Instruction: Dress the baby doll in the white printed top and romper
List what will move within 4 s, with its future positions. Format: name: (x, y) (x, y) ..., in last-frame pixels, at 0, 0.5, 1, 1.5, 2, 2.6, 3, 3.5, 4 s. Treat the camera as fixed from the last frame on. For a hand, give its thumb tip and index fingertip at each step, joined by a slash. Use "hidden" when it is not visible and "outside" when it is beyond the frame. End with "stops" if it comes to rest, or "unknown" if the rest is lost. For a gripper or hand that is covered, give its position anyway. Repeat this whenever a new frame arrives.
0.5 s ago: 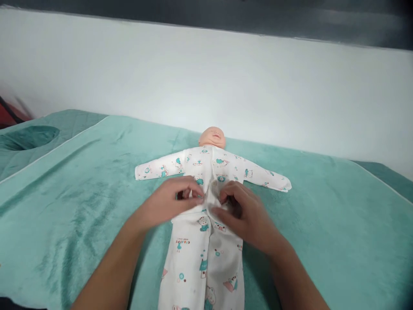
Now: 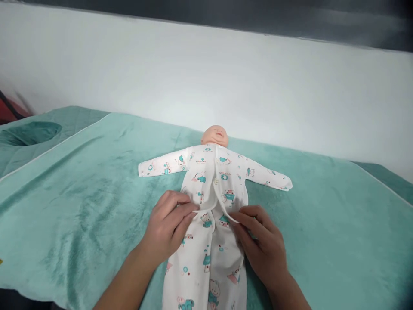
left hand: (190, 211)/(199, 208) (187, 208)/(181, 224) (177, 185)/(169, 198) (166, 166)/(164, 153) (147, 170)/(152, 159) (145, 168)/(143, 163) (145, 167)/(148, 163) (145, 191)/(145, 185) outside
right hand: (237, 223)/(228, 216) (238, 233)/(239, 237) (245, 211)/(242, 223) (256, 191)/(254, 187) (281, 181)/(284, 176) (267, 184)/(265, 171) (272, 182)/(264, 174) (252, 228)/(254, 207) (249, 273)/(249, 256)

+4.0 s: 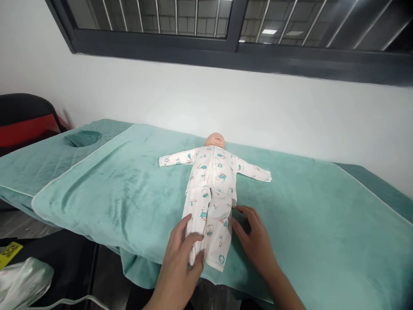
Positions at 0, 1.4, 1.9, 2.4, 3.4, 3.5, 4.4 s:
left hand: (197, 249)/(204, 239) (191, 272)/(200, 267) (212, 212)/(217, 200) (201, 203)/(205, 189) (208, 194)/(211, 193) (206, 194)/(210, 192) (206, 173)/(203, 168)
right hand: (235, 221)/(235, 213) (227, 287)/(227, 292) unknown

